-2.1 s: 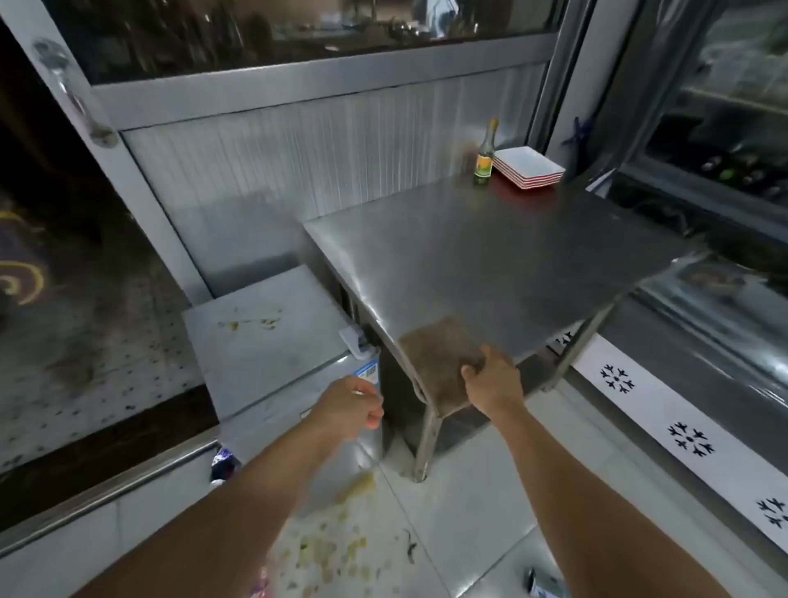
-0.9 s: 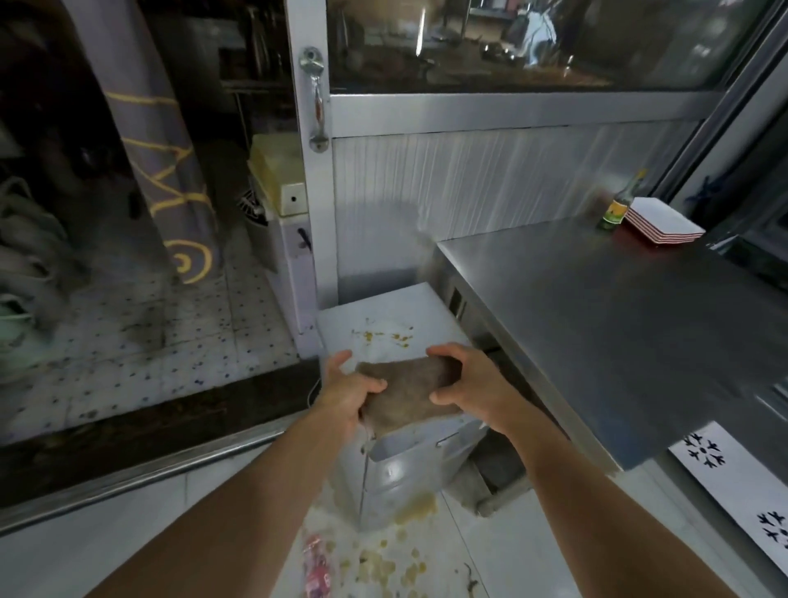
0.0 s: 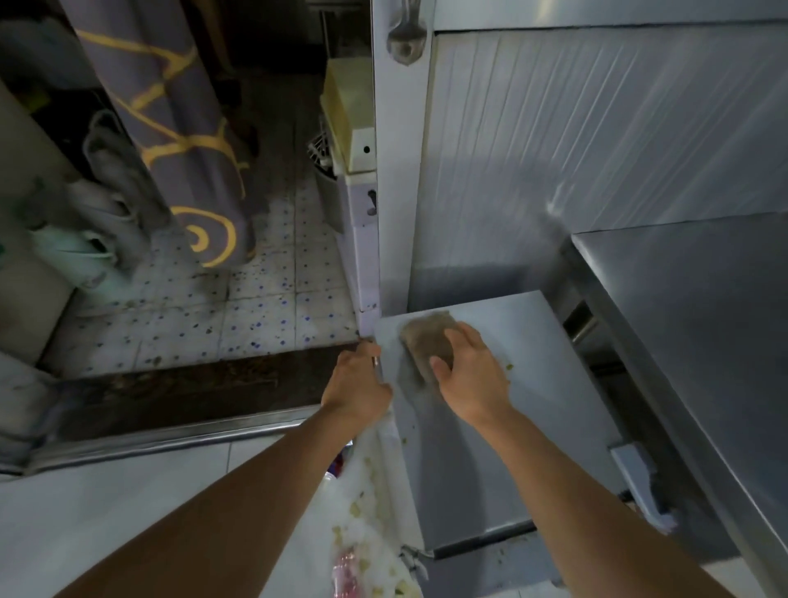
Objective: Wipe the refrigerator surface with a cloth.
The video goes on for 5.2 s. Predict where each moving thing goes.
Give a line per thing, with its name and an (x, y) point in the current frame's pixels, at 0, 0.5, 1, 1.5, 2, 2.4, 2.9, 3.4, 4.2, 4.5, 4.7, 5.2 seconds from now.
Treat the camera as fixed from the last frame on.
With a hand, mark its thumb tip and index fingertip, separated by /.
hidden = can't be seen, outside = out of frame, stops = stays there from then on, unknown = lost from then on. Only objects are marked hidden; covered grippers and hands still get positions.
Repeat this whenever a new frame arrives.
brown-gray cleaning cloth: (431, 346) (427, 362) (398, 326) (391, 324) (463, 306) (458, 321) (540, 297) (565, 334) (530, 367) (545, 369) (564, 361) (446, 374)
left hand: (388, 382)/(380, 349) (378, 366)/(377, 334) (372, 363)/(371, 337) (361, 354)/(352, 325) (400, 344)/(384, 307) (420, 328)/(405, 300) (422, 326)/(407, 302) (430, 354)/(429, 321) (418, 376)/(425, 339) (396, 384)/(418, 346) (400, 384)/(420, 347) (374, 388)/(392, 352)
right hand: (432, 353)/(446, 326) (414, 383)/(410, 354) (372, 347)/(370, 311) (365, 342)/(361, 324) (457, 322)/(454, 297) (441, 345)/(432, 320) (525, 312)/(533, 287) (544, 351)/(552, 318) (504, 384)/(516, 343) (531, 384)/(541, 348) (546, 376)/(567, 345) (429, 391)/(435, 353)

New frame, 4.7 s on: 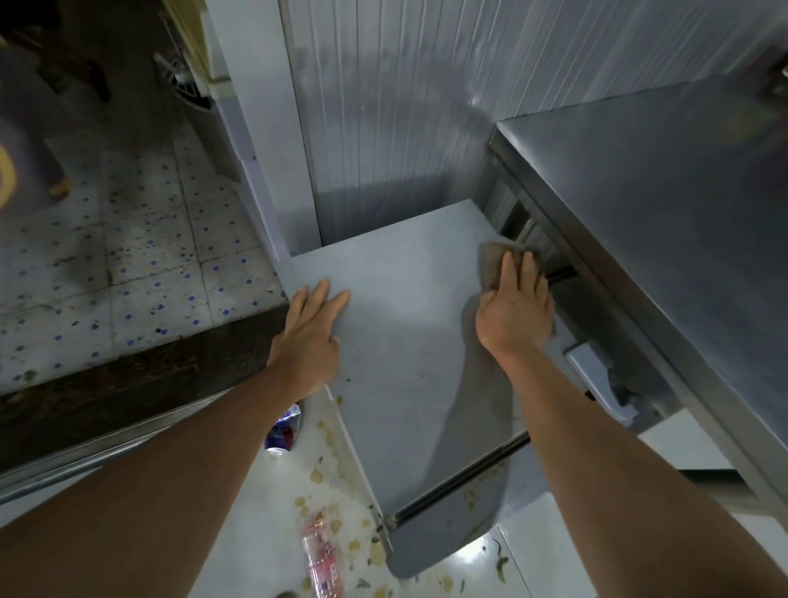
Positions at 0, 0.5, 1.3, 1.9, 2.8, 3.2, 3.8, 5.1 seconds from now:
brown-gray cleaning cloth: (507, 271) (379, 310) (324, 324) (420, 349) (522, 279) (562, 312) (597, 370) (488, 383)
left hand: (326, 334)/(344, 286) (293, 346)/(308, 297) (248, 385)/(245, 336) (344, 428)/(337, 369) (421, 414)/(392, 364) (422, 416)/(391, 362) (422, 417)/(391, 361) (321, 472)/(349, 406)
right hand: (491, 292)/(509, 253) (361, 335)/(361, 288) (311, 367)/(289, 311) (414, 377)/(399, 332) (505, 307)/(520, 261) (549, 348)/(554, 298) (574, 423)/(590, 355) (476, 418)/(471, 360)

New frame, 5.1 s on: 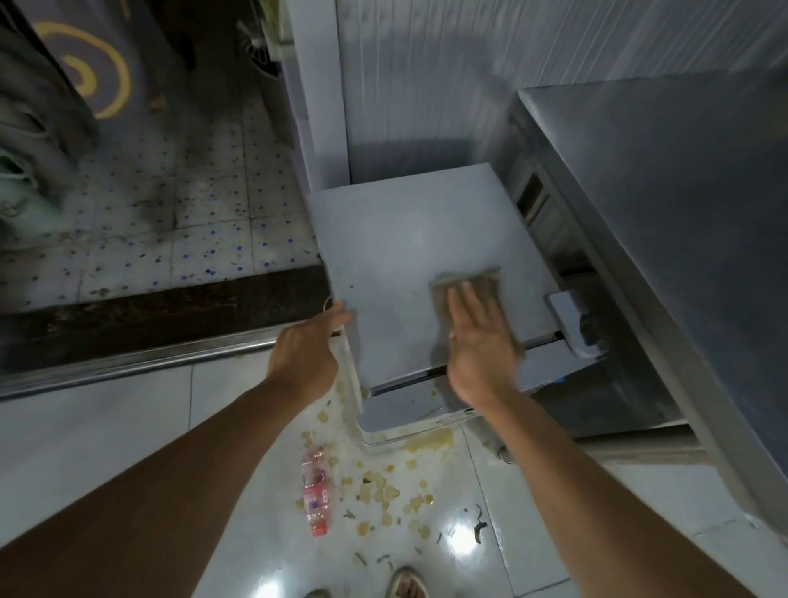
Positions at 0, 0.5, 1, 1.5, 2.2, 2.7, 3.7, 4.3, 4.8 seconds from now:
brown-gray cleaning cloth: (468, 303) (416, 306) (363, 309) (394, 360) (449, 336) (492, 358) (467, 367) (366, 413) (497, 371)
left hand: (318, 346)/(349, 302) (310, 347)/(348, 297) (290, 351)/(301, 267) (345, 359)/(358, 291) (359, 360)/(373, 307) (364, 362)/(379, 314) (322, 389)/(358, 347) (309, 404)/(339, 354) (363, 423)/(384, 380)
right hand: (453, 332)/(456, 282) (403, 332)/(408, 289) (348, 344)/(337, 298) (394, 399)/(386, 361) (437, 368)/(433, 319) (485, 399)/(485, 347) (459, 390)/(465, 349) (379, 455)/(347, 415) (496, 404)/(504, 361)

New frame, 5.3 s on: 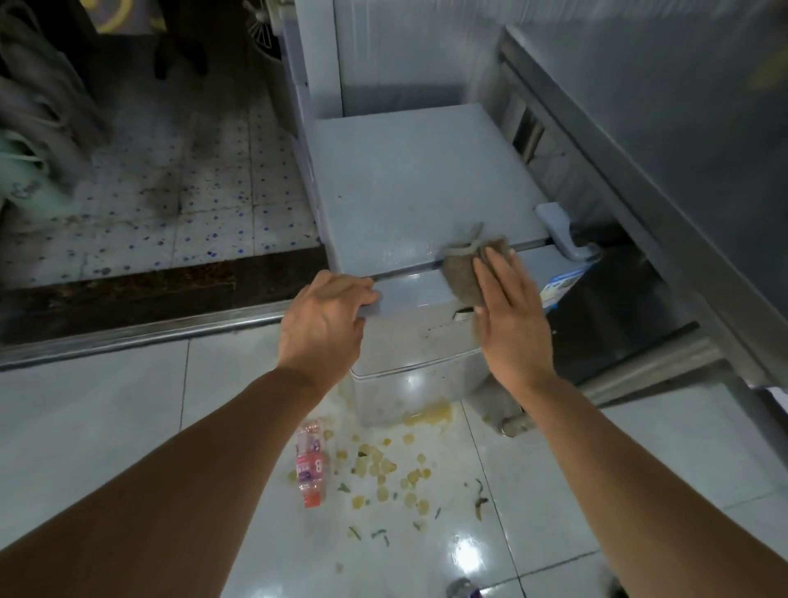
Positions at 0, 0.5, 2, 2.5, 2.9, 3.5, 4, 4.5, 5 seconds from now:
brown-gray cleaning cloth: (478, 270) (500, 267) (380, 357) (422, 321) (459, 312) (556, 299) (562, 303) (530, 319) (541, 320)
left hand: (355, 321)/(371, 298) (364, 329)/(367, 290) (339, 378)/(320, 348) (370, 347)/(352, 322) (376, 341)/(382, 310) (416, 322)/(416, 295) (413, 324)/(423, 293) (409, 348)/(441, 325) (404, 351)/(437, 330)
right hand: (479, 309)/(484, 262) (495, 295)/(507, 254) (388, 380)/(350, 372) (424, 344)/(402, 337) (458, 332)/(445, 315) (514, 305)/(556, 289) (533, 306)/(576, 300) (491, 330)/(526, 315) (513, 324)/(555, 314)

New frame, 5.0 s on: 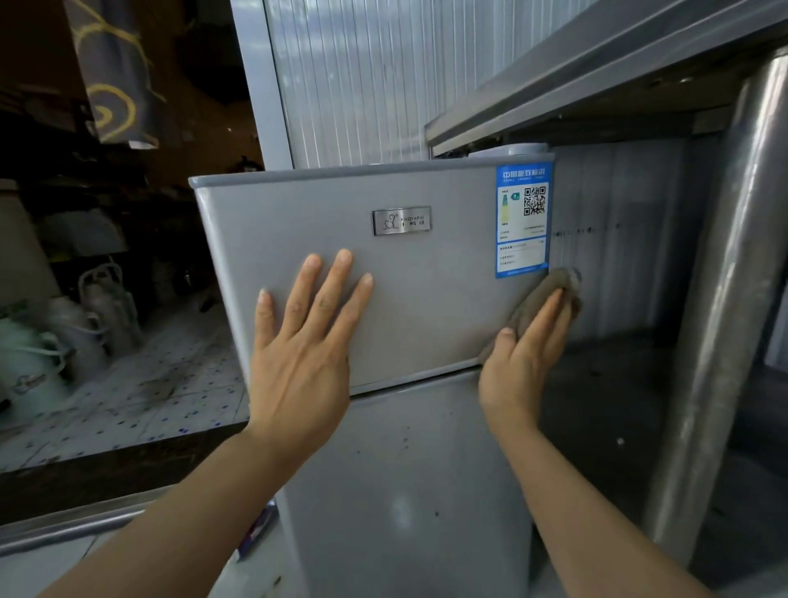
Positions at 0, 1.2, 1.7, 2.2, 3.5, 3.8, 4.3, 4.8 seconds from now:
brown-gray cleaning cloth: (542, 308) (511, 356) (455, 375) (494, 362) (304, 504) (300, 469) (369, 495) (417, 479)
left hand: (331, 351)/(361, 273) (270, 443)/(258, 358) (263, 455)/(250, 369) (268, 458)/(251, 369) (210, 530)/(197, 455) (230, 515)/(218, 447) (318, 468)/(269, 445) (317, 466)/(267, 452)
right hand: (506, 329)/(557, 292) (464, 379)/(513, 345) (440, 408)/(452, 360) (458, 395)/(496, 351) (304, 537)/(292, 533) (339, 479)/(279, 477) (417, 510)/(360, 501) (451, 521)/(408, 491)

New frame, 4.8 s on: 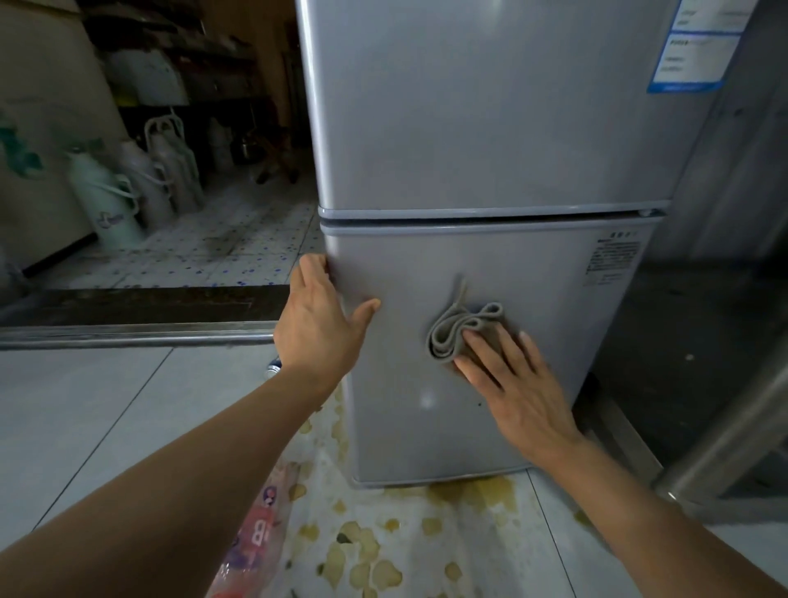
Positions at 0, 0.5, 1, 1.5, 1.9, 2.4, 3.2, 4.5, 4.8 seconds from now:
brown-gray cleaning cloth: (472, 334) (518, 258) (583, 257) (616, 248) (624, 278) (570, 376) (497, 347) (366, 414) (349, 343)
left hand: (377, 296)/(329, 272) (374, 298)/(328, 272) (375, 298)/(329, 274) (372, 301)/(329, 276) (360, 356)/(338, 344) (360, 356)/(339, 350) (356, 379)/(342, 363) (298, 434)/(316, 395) (282, 442)/(298, 397)
right hand: (499, 378)/(461, 342) (519, 287)/(514, 247) (547, 298)/(594, 251) (590, 279)/(651, 240) (602, 296)/(666, 258) (554, 383)/(609, 364) (470, 361)/(537, 336) (388, 435)/(347, 415) (356, 368)/(330, 340)

